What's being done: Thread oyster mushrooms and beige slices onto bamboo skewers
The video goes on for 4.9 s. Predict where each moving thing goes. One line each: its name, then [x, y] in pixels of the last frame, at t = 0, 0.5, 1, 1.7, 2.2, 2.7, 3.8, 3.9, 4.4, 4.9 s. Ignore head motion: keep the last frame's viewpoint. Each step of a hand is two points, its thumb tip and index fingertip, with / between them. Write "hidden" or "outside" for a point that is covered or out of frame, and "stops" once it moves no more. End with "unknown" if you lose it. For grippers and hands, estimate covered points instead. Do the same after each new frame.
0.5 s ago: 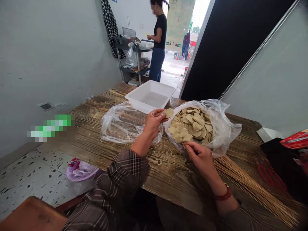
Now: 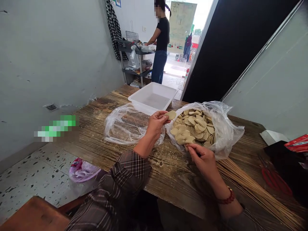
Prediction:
bamboo skewer loaded with beige slices: [182, 137] [182, 136] [183, 135] [181, 135] [182, 135] [181, 135] [183, 133] [182, 133] [185, 128] [184, 128]
beige slice: [171, 115] [171, 116] [174, 117] [172, 119] [175, 121] [174, 120] [178, 121] [177, 120] [177, 117] [176, 117]
left hand: [171, 116]/[167, 114] [172, 117]/[168, 115] [175, 119]/[172, 118] [171, 117]/[168, 117] [174, 119]/[170, 119] [173, 120]/[170, 120] [178, 119]/[180, 119] [177, 118]/[178, 119] [183, 122]/[188, 123] [190, 132]/[190, 127]

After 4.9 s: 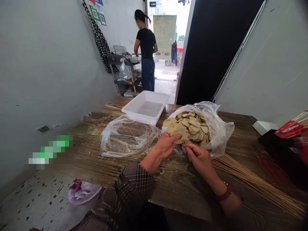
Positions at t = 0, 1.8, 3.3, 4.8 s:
bamboo skewer loaded with beige slices: [179, 132] [185, 131] [137, 117] [136, 114]
beige slice: [169, 123] [179, 119] hidden hidden
empty clear plastic bag: [129, 137] hidden [80, 135] [80, 135]
white plastic tray: [146, 107] [146, 107] [140, 119] [137, 118]
right hand: [186, 148]/[182, 147] [190, 149]/[187, 145] [137, 126]/[137, 128] [214, 159]/[214, 152]

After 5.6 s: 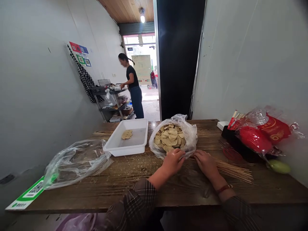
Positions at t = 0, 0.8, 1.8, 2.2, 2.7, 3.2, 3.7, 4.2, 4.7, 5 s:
thin bamboo skewer: hidden hidden [192, 159] [166, 152] [178, 166] [175, 167] [150, 156] [158, 156] stops
left hand: [183, 159]/[185, 156] [187, 155]/[188, 152] [174, 158]/[175, 160] [146, 153]/[145, 158] [162, 166]/[162, 170] [159, 166]/[157, 170] [135, 160]/[133, 165] [140, 158]/[138, 162] [142, 159]/[140, 163] [143, 158]/[141, 163]
right hand: [195, 157]/[193, 157] [193, 161]/[195, 163] [197, 160]/[196, 160] [203, 153]/[202, 152] [175, 165]/[173, 164] [176, 166]/[178, 168] [205, 155]/[206, 156] [203, 149]/[201, 142] [201, 177]/[201, 155] [204, 164]/[205, 150]

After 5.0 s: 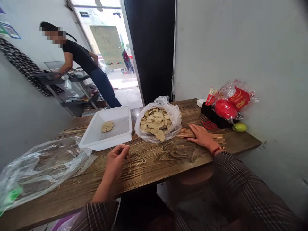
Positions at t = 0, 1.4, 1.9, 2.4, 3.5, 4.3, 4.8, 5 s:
thin bamboo skewer: [147, 141] [152, 152] [153, 151] [154, 154] [154, 154] [160, 153] [161, 130] [164, 128]
left hand: [130, 146]/[129, 150] [132, 157]/[132, 164] [131, 158]/[132, 162] [132, 160]/[132, 165] [131, 170]/[136, 165] unknown

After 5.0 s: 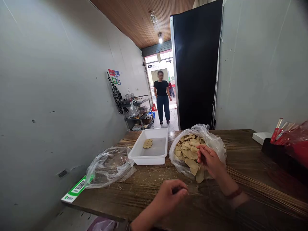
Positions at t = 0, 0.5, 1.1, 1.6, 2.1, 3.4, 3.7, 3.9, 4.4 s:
thin bamboo skewer: [204, 162] [211, 163] [215, 170] [216, 171] [210, 167] [203, 163] [199, 161] [197, 164] [197, 169]
beige slice: hidden hidden hidden [198, 166] [191, 159] [186, 156] [183, 155] [183, 155] [183, 151]
left hand: [187, 194]/[190, 197] [194, 163]/[193, 165] [198, 169]/[197, 172] [200, 171]/[200, 171] [192, 157]/[191, 155] [187, 156]/[185, 157] [184, 157]/[183, 155] [182, 157]/[183, 155] [182, 152]/[180, 150]
right hand: [199, 149]/[197, 150] [205, 150]/[202, 153] [209, 149]/[206, 151] [208, 149]/[206, 151] [200, 154]/[197, 155] [198, 156]/[195, 155] [198, 157]/[195, 157] [194, 161]/[190, 163] [190, 166]/[186, 163]

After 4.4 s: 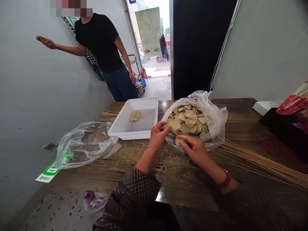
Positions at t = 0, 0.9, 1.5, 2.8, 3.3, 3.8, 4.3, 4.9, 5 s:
thin bamboo skewer: [189, 145] [188, 144] [189, 143] [189, 145] [189, 144] [190, 144] [193, 150] [196, 156] [197, 156]
beige slice: [173, 126] [172, 124] [172, 126] [175, 129] [174, 129] [177, 129] [179, 129] [183, 130] [184, 129]
left hand: [173, 127]/[169, 124] [173, 126]/[169, 124] [174, 128]/[172, 127] [173, 127]/[170, 128] [173, 127]/[170, 128] [175, 128]/[171, 129] [177, 129]/[174, 130] [181, 130]/[183, 129] [182, 132]/[181, 129]
right hand: [180, 142]/[176, 138] [181, 141]/[176, 137] [182, 141]/[176, 136] [182, 141]/[177, 138] [181, 142]/[177, 138] [182, 141]/[177, 136] [182, 139]/[179, 139] [183, 137]/[183, 142] [183, 138]/[183, 142]

